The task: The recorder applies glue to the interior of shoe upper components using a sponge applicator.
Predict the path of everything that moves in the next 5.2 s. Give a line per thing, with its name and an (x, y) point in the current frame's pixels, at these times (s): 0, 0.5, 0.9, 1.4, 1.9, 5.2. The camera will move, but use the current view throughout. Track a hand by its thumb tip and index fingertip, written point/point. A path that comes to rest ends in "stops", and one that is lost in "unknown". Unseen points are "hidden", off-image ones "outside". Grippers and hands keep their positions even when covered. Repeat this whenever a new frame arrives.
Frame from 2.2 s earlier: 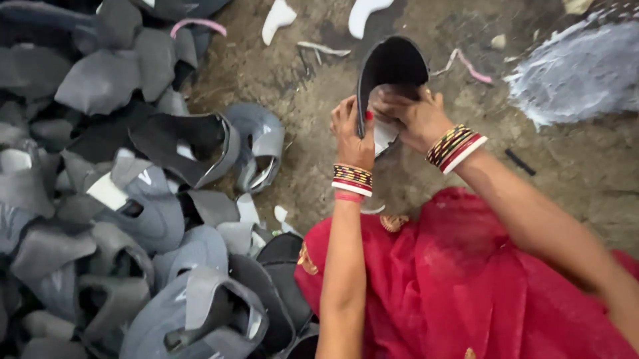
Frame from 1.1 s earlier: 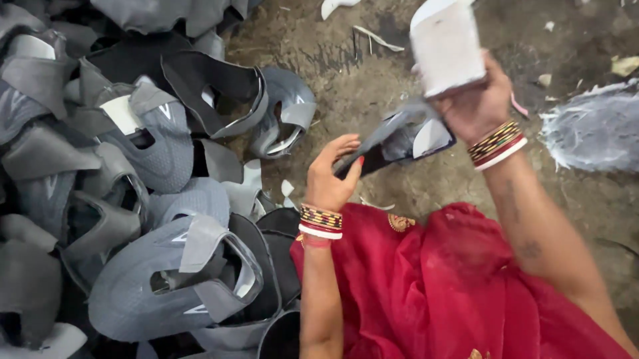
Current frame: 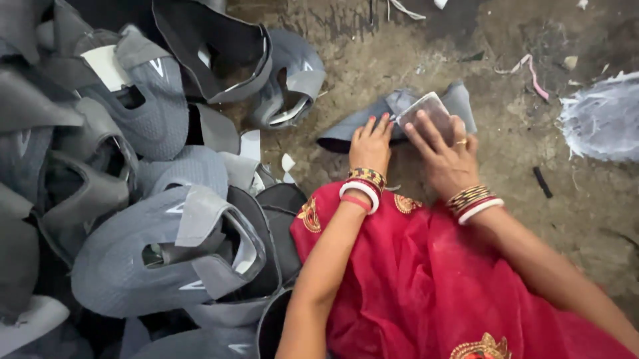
rectangular sponge applicator: (425, 117) (460, 87) (544, 126) (413, 51) (405, 63) hidden
grey shoe upper with black lining: (397, 122) (388, 122) (397, 109) (387, 107) (390, 105) hidden
grey shoe upper with black lining: (213, 50) (213, 50) (213, 50) (213, 50) (213, 50) (440, 70)
left hand: (385, 144)/(391, 120) (385, 142)/(386, 124) (386, 125)/(383, 113) (369, 115)/(371, 102) (372, 119)/(380, 104) (381, 114)/(380, 73)
right hand: (427, 152)/(409, 122) (457, 113)/(451, 79) (543, 139)/(566, 102) (407, 83)/(389, 62) (413, 106)/(387, 85) unknown

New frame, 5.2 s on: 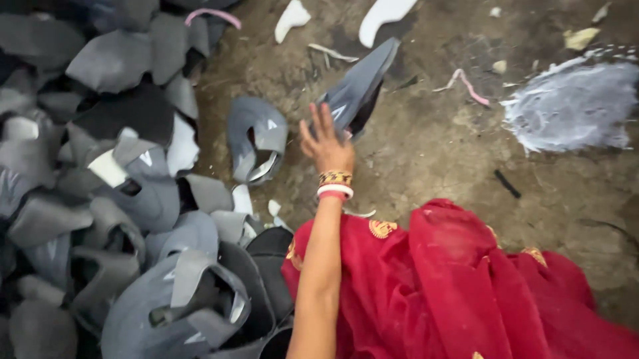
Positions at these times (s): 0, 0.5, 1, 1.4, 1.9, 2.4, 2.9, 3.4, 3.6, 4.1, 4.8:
rectangular sponge applicator: hidden hidden hidden (623, 114) (552, 125) (403, 115) (378, 137) (373, 129) (365, 127) (357, 123) (390, 135)
grey shoe upper with black lining: (354, 95) (375, 99) (393, 96) (391, 104) (396, 103) (396, 89) (391, 123) (364, 117) (356, 118) (362, 109) (383, 117)
left hand: (338, 138)/(323, 106) (368, 101)/(336, 95) (377, 121)/(359, 89) (364, 109)/(364, 75) (369, 112)/(373, 96) (384, 100)/(380, 74) (365, 144)/(351, 122) (339, 137)/(331, 133) (341, 142)/(337, 133) (342, 137)/(340, 128) (351, 138)/(343, 123)

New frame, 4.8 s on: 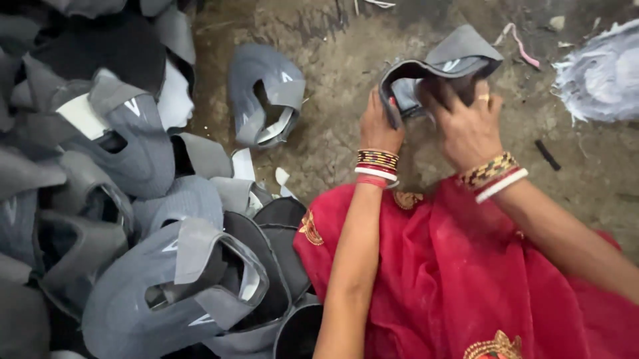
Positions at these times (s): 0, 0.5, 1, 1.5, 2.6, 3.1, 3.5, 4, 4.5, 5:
rectangular sponge applicator: (439, 95) (440, 113) (460, 70) (464, 63) (444, 94) (411, 112) (385, 125) (451, 132) (630, 12) (420, 22)
grey shoe upper with black lining: (439, 72) (474, 63) (488, 46) (493, 38) (473, 55) (435, 99) (403, 101) (426, 109) (410, 96) (387, 108)
left hand: (392, 96)/(383, 79) (435, 80)/(441, 42) (460, 59)/(472, 24) (468, 46)/(479, 10) (443, 79)/(448, 39) (415, 115)/(393, 80) (374, 128)/(342, 114) (395, 90)/(397, 68) (337, 123)/(323, 117) (358, 139)/(351, 111)
right hand: (443, 118)/(425, 96) (433, 127)/(423, 100) (453, 76)/(442, 63) (444, 96)/(436, 75) (433, 134)/(422, 102) (412, 137)/(396, 110) (397, 131)/(380, 104) (452, 159)/(438, 130) outside (455, 17)/(418, 4)

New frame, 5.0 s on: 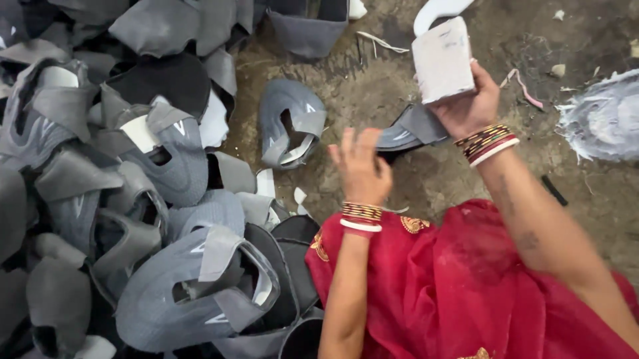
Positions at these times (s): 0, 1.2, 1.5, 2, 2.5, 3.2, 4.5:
rectangular sponge applicator: (443, 62) (417, 94) (422, 101) (448, 127) (504, 76) (504, 87) (404, 107)
left hand: (380, 158)/(377, 131) (442, 167)/(419, 133) (430, 161)/(421, 134) (414, 158)/(409, 133) (414, 159)/(407, 137) (407, 150)/(404, 142) (384, 148)/(395, 133)
right hand: (474, 60)/(443, 48) (436, 104)/(430, 69) (419, 133)/(406, 113) (453, 157)/(432, 137) (491, 106)/(490, 72) (499, 106)/(502, 69) (411, 135)/(389, 119)

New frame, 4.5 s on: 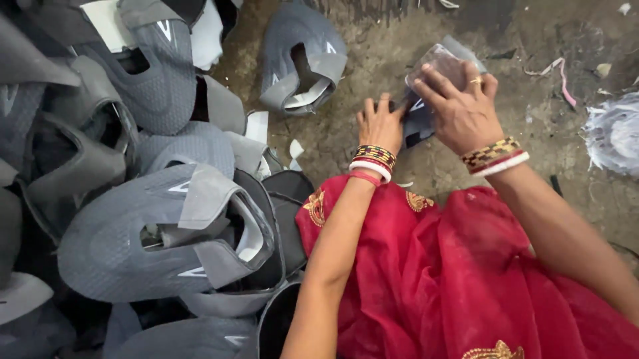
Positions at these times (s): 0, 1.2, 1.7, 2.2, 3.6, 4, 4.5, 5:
rectangular sponge applicator: (437, 74) (581, 146) hidden hidden (539, 138) (498, 90) (475, 114) (462, 77)
grey shoe upper with black lining: (421, 105) (619, 64) hidden hidden hidden hidden hidden hidden
grey shoe upper with black lining: outside outside outside outside (613, 79) (619, 67) outside (467, 68)
left hand: (396, 116)/(411, 102) (566, 91)/(560, 75) outside outside (450, 88)/(449, 78) (478, 96)/(471, 76) (469, 111)/(484, 72) (401, 104)/(389, 98)
right hand: (436, 108)/(417, 84) (603, 144)/(621, 110) unknown

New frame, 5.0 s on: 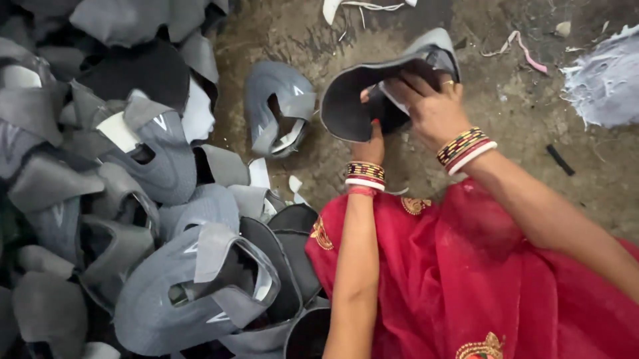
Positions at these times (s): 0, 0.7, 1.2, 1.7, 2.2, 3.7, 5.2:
rectangular sponge applicator: (407, 88) (402, 99) (428, 116) (435, 99) (416, 114) (438, 73) (428, 96)
grey shoe upper with black lining: (389, 88) (390, 88) (409, 88) (421, 90) (403, 95) (485, 40) (469, 66)
left hand: (378, 121)/(369, 118) (385, 119)/(372, 102) (388, 123)/(383, 119) (388, 128)/(379, 128) (389, 131)/(383, 123) (444, 35)/(442, 14) (418, 99)/(418, 81)
right hand: (414, 111)/(393, 85) (412, 134)/(390, 106) (428, 151)/(405, 124) (434, 124)/(413, 98) (410, 142)/(398, 115) (431, 106)/(412, 87) (425, 123)/(410, 98)

